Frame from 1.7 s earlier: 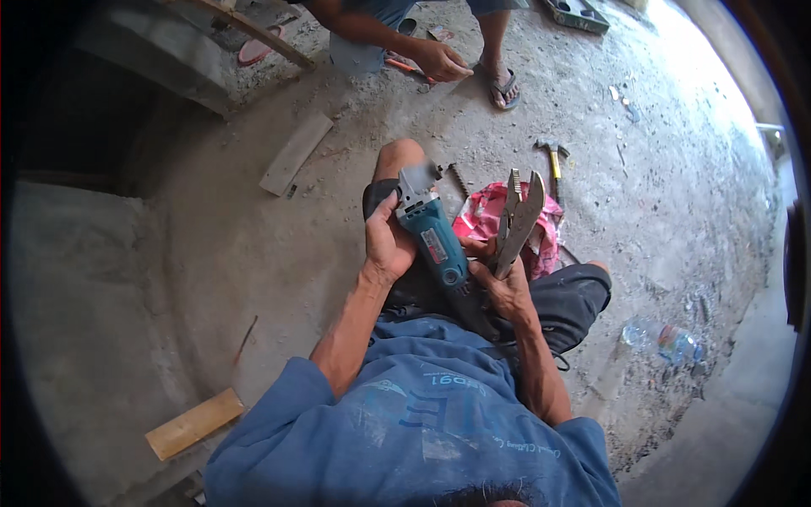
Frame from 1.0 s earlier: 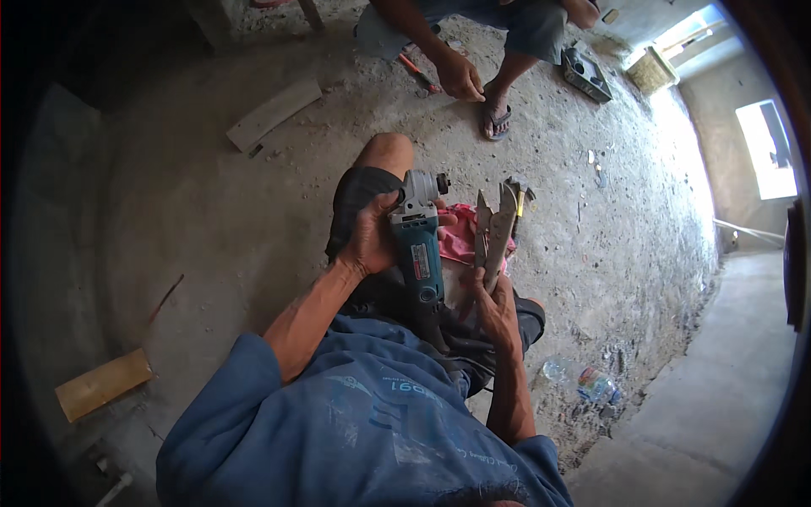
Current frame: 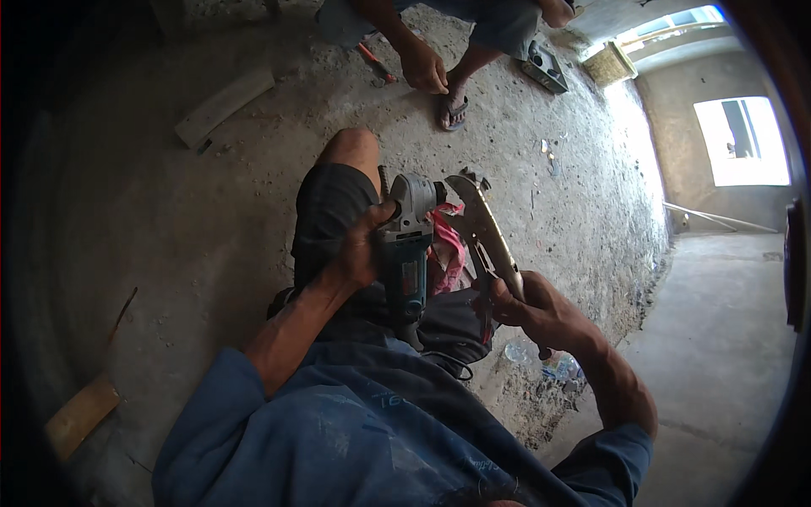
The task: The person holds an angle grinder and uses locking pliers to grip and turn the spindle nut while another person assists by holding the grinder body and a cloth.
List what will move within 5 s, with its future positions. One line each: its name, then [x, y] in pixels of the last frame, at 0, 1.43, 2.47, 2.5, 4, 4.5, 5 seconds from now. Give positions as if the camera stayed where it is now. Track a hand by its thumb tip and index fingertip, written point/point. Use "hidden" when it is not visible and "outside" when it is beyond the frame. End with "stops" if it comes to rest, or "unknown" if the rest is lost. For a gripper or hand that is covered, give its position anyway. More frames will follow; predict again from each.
teal and silver angle grinder: [407, 245] [433, 260] [433, 260] [433, 260] [418, 263] stops
metal locking pliers: [492, 247] [496, 285] [495, 279] [493, 277] [510, 201] [506, 203] [489, 285]
left hand: [385, 203]/[422, 210] [444, 225]/[462, 229] [439, 234]/[452, 228] [440, 232]/[453, 227] [419, 232]/[442, 221] [432, 227]/[449, 222] [423, 227]/[439, 225]
right hand: [495, 281]/[490, 307] [505, 334]/[498, 346] [504, 332]/[506, 339] [500, 331]/[502, 337] [486, 234]/[474, 212] [488, 220]/[471, 217] [498, 306]/[486, 330]

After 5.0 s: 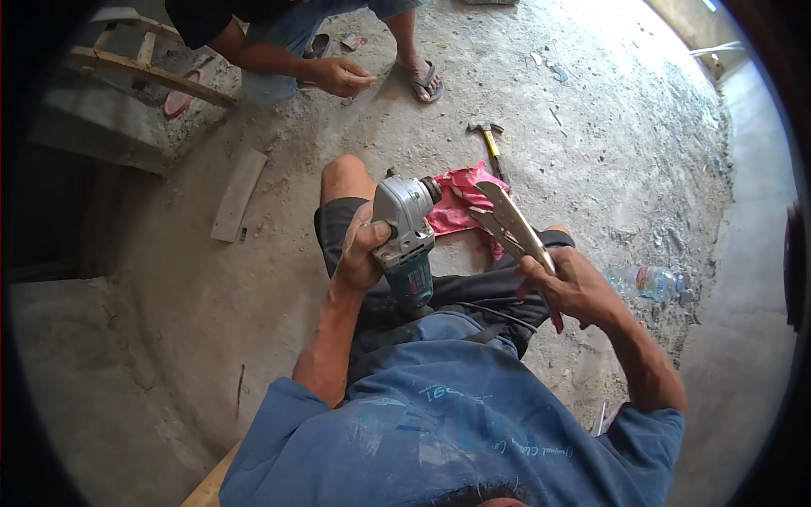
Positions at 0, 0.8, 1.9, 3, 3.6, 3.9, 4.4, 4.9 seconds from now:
teal and silver angle grinder: [404, 250] [410, 255] [383, 259] [380, 252] [414, 258] [421, 263] [405, 254] [402, 252]
metal locking pliers: [517, 236] [508, 236] [514, 172] hidden [518, 186] stops
pink cloth: [460, 200] [460, 200] [460, 200] [438, 173] [419, 193] [475, 243] [434, 184] [433, 196]
left hand: [376, 226]/[416, 208] [387, 238]/[424, 212] [341, 248]/[387, 214] [345, 229]/[390, 213] [395, 242]/[429, 211] [404, 241]/[439, 208] [380, 230]/[426, 207] [376, 222]/[417, 194]
right hand: [521, 258]/[528, 286] [521, 302]/[539, 306] [514, 193]/[525, 174] [488, 174]/[471, 159] [446, 199]/[441, 188] [454, 172]/[443, 190] [441, 209]/[442, 179] [433, 203]/[428, 184]

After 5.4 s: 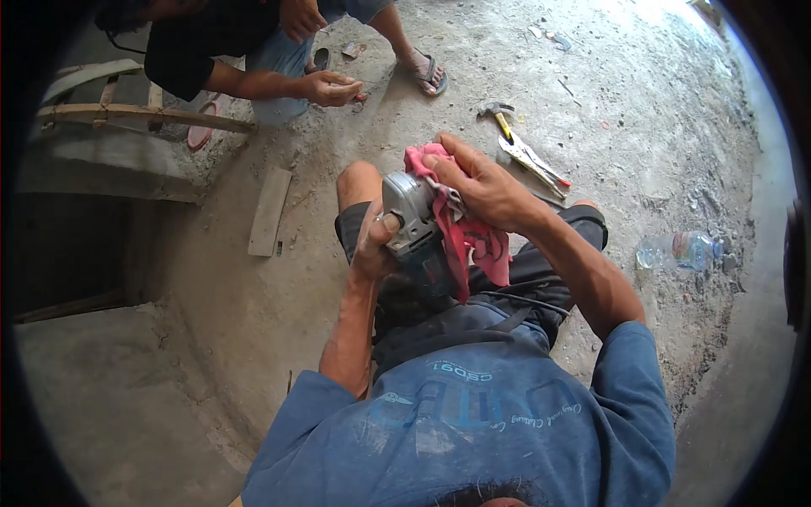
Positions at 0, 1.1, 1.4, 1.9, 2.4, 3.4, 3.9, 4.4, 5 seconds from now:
teal and silver angle grinder: [417, 240] [398, 247] [399, 249] [399, 244] [388, 240] [397, 246] [419, 249] stops
metal locking pliers: [533, 165] [533, 165] [533, 165] [532, 158] [530, 159] [476, 203] [491, 234] [486, 242] [478, 246]
pink cloth: [456, 215] [416, 193] [409, 185] [448, 204] stops
left hand: [390, 216]/[424, 192] [357, 223]/[405, 188] [355, 226]/[413, 194] [352, 233]/[412, 208] [350, 226]/[403, 204] [357, 230]/[413, 206] [387, 240]/[432, 210] [393, 244]/[437, 207] [398, 253]/[442, 217]
right hand: [425, 165]/[425, 142] [430, 168]/[415, 157] [423, 211]/[413, 171] [526, 180]/[537, 172] [543, 176]/[549, 168] [518, 231]/[477, 222] [534, 306]/[509, 271] [515, 326]/[518, 265] [509, 333]/[514, 267]

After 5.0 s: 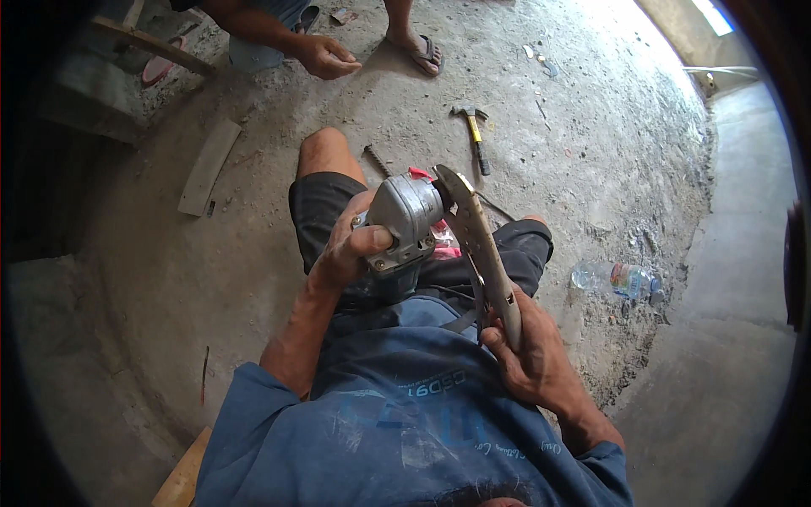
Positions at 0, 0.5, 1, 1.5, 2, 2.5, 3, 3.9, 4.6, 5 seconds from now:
teal and silver angle grinder: [399, 245] [391, 243] [380, 242] [395, 254] [393, 253] [404, 265] [387, 264] [385, 241] stops
metal locking pliers: [480, 248] [469, 253] [456, 258] [467, 270] [474, 267] [489, 287] [488, 274] [494, 257] [477, 249] [466, 248]
left hand: [380, 239]/[421, 208] [363, 243]/[408, 209] [351, 236]/[404, 214] [372, 261]/[412, 229] [378, 260]/[412, 226] [387, 286]/[422, 241] [378, 286]/[414, 240] [357, 236]/[396, 209] [369, 233]/[411, 209] [366, 233]/[407, 210]
right hand: [480, 335]/[490, 271] [474, 336]/[488, 266] [466, 336]/[472, 281] [462, 356]/[476, 327] [459, 349]/[471, 322] [462, 366]/[473, 342] [464, 345]/[471, 326] [488, 333]/[470, 320] [466, 330]/[465, 304] [460, 333]/[462, 290]

